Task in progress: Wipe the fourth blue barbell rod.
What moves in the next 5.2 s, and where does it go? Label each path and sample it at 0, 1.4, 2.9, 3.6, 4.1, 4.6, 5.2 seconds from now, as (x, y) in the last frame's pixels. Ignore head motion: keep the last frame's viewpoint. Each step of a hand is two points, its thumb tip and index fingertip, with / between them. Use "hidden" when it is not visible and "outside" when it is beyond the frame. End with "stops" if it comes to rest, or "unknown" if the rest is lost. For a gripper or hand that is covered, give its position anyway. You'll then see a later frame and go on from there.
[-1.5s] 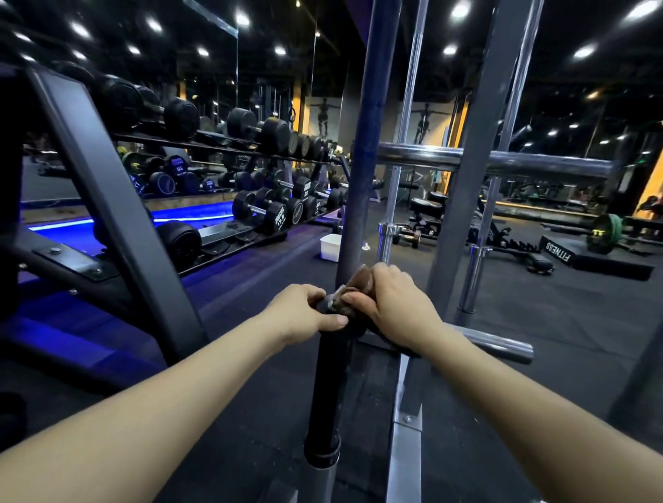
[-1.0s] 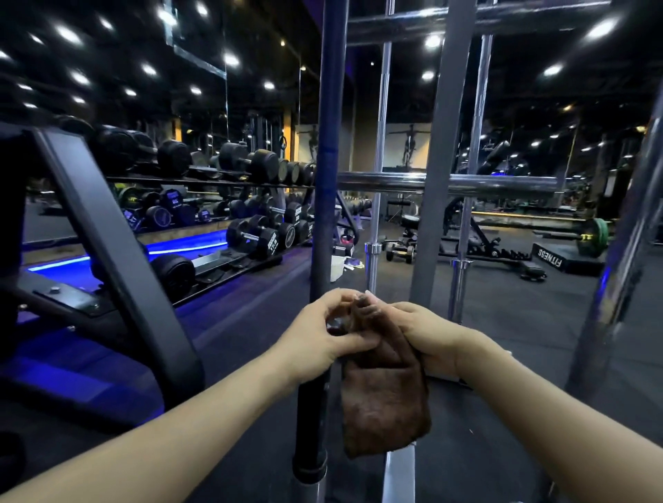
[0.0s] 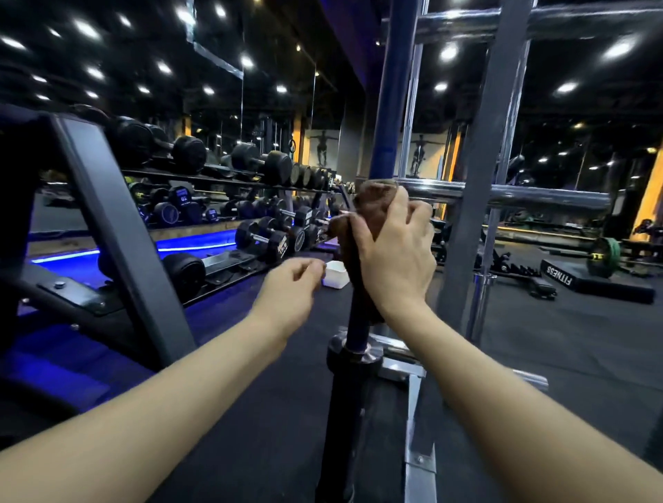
brown cleaning cloth: (368, 213) (371, 313) (367, 273) (377, 343) (374, 356) (382, 355) (383, 338)
left hand: (319, 261)/(331, 266) (345, 345)/(344, 339) (343, 342)/(343, 333) (342, 344)/(344, 335) (342, 343)/(343, 334) (340, 342)/(340, 333) (344, 347)/(344, 340)
right hand: (354, 210)/(404, 183) (376, 256)/(395, 242) (366, 208)/(383, 215) (360, 293)/(373, 288) (353, 309)/(369, 305) (351, 311)/(371, 307) (377, 278)/(381, 269)

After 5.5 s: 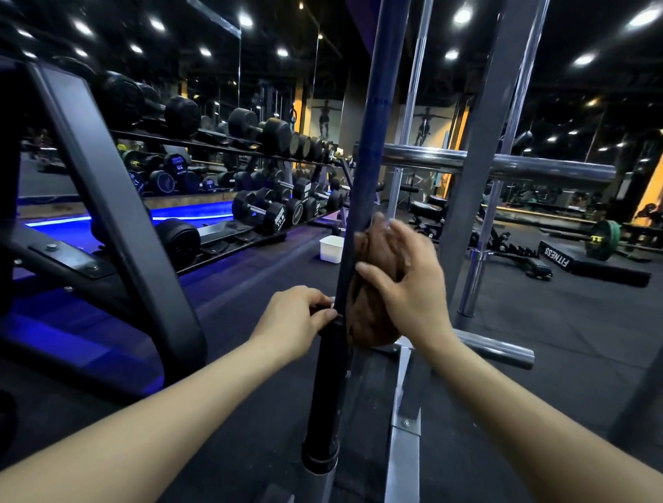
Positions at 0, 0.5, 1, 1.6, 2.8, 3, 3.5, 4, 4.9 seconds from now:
brown cleaning cloth: (373, 290) (359, 289) (337, 282) (369, 342) (384, 343) (378, 332) (388, 339) (397, 366) (335, 408)
left hand: (332, 306)/(335, 299) (317, 311)/(334, 304) (312, 314)/(324, 301) (322, 309)/(330, 302) (339, 331)/(326, 296) (343, 332)/(327, 295) (342, 330)/(325, 296) (341, 328)/(325, 295) (305, 365)/(323, 359)
right hand: (361, 261)/(386, 219) (339, 248)/(368, 235) (327, 234)/(377, 208) (341, 307)/(378, 283) (366, 299)/(341, 292) (357, 291)/(340, 296) (371, 294)/(352, 296) (370, 316)/(348, 315) (333, 382)/(346, 352)

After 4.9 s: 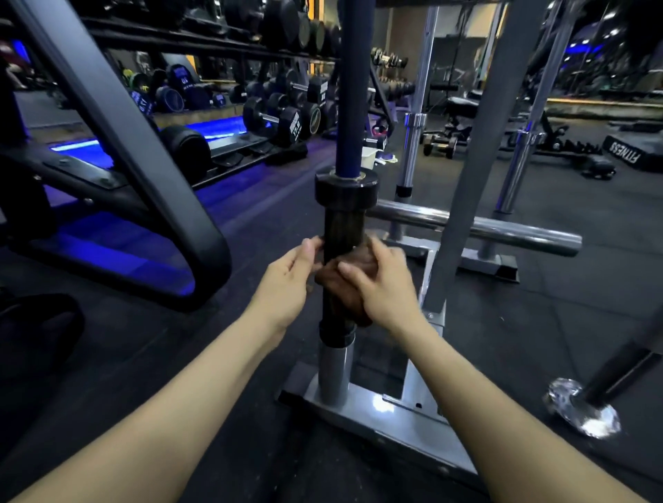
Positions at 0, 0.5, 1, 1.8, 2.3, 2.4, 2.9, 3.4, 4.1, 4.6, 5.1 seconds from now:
brown cleaning cloth: (346, 285) (344, 294) (338, 302) (334, 264) (336, 284) (333, 286) (336, 300) (355, 334) (354, 291) (349, 273) (345, 311)
left hand: (308, 239)/(329, 235) (306, 238)/(329, 232) (304, 241)/(327, 236) (302, 254)/(325, 260) (312, 274)/(330, 274) (310, 274)/(330, 277) (312, 284)/(327, 275) (315, 294)/(330, 290) (315, 264)/(326, 253) (314, 266)/(327, 254) (321, 275)/(331, 253)
right hand: (342, 259)/(357, 231) (339, 269)/(355, 245) (330, 284)/(354, 251) (331, 252)/(370, 214) (334, 270)/(371, 232) (330, 273)/(369, 230) (332, 284)/(366, 239) (352, 325)/(368, 306) (340, 291)/(360, 247) (334, 275)/(361, 226) (329, 303)/(350, 262)

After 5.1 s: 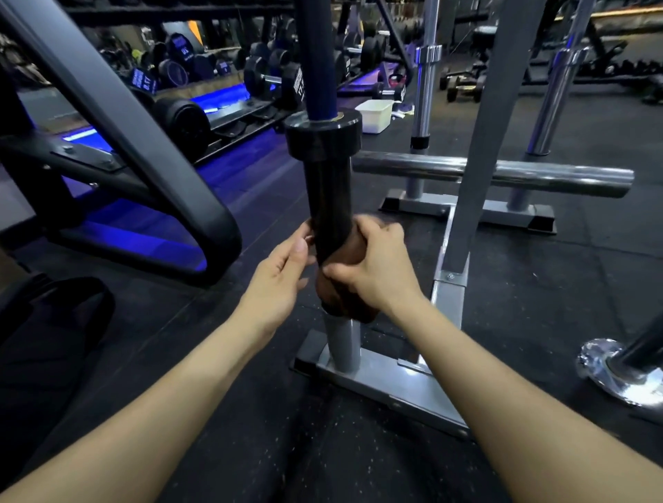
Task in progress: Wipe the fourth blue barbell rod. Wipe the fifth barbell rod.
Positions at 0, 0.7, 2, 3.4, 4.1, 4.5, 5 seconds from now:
brown cleaning cloth: (343, 278) (368, 321) (367, 310) (457, 282) hidden hidden hidden
left hand: (305, 240)/(318, 215) (313, 270)/(317, 254) (310, 278)/(319, 263) (338, 242)/(347, 250) unknown
right hand: (323, 271)/(346, 224) (347, 302)/(352, 276) (367, 305)/(345, 268) (435, 272)/(416, 217) unknown

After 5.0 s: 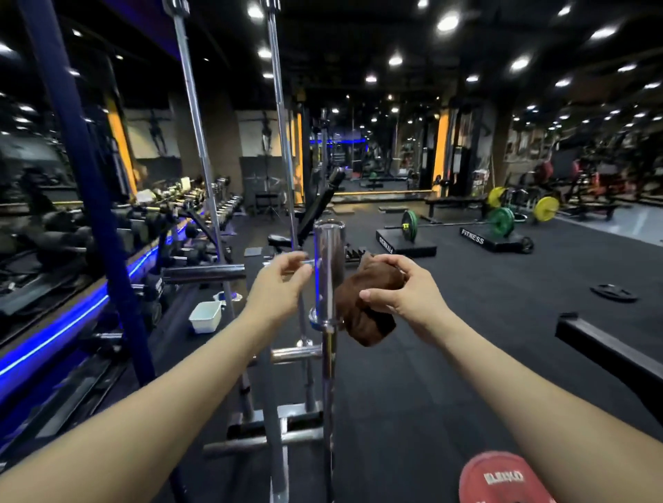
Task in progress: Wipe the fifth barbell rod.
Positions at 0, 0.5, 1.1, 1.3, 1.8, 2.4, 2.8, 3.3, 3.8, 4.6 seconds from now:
brown cleaning cloth: (365, 304) (353, 261) (353, 257) (348, 300) (349, 305) (350, 297) (345, 300) (347, 306) (346, 303) (341, 302)
left hand: (309, 266)/(312, 256) (326, 231)/(333, 222) (323, 230)/(332, 221) (317, 229)/(326, 219) (315, 230)/(328, 219) (334, 217)/(329, 223) (323, 225)/(323, 224) (321, 223)/(322, 223) stops
right hand: (357, 300)/(367, 264) (344, 242)/(337, 228) (340, 239)/(336, 230) (333, 283)/(335, 276) (333, 292)/(329, 280) (335, 280)/(331, 267) (329, 287)/(328, 277) (333, 297)/(328, 280) (332, 290)/(328, 269) (325, 287)/(326, 268)

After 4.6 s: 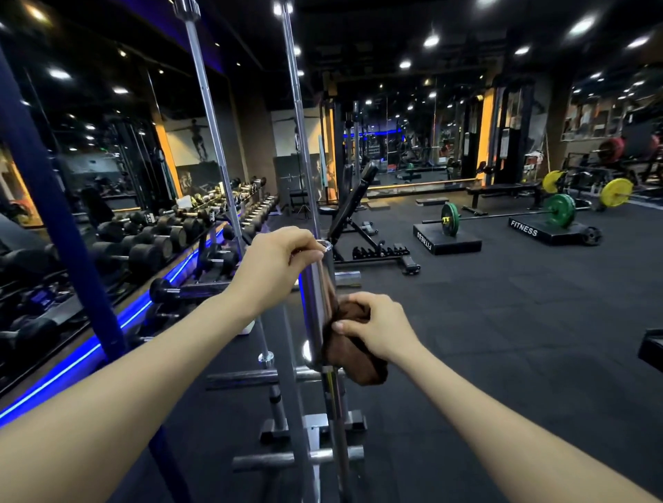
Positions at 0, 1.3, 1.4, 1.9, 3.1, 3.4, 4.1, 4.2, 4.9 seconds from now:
brown cleaning cloth: (352, 345) (348, 286) (343, 282) (351, 290) (358, 351) (339, 291) (358, 340) (360, 348) (359, 365)
right hand: (332, 327)/(336, 301) (325, 262)/(338, 229) (321, 258)/(330, 230) (325, 274)/(331, 240) (334, 334)/(352, 310) (324, 260)/(333, 242) (337, 325)/(327, 299) (339, 331)/(330, 307) (341, 344)/(333, 326)

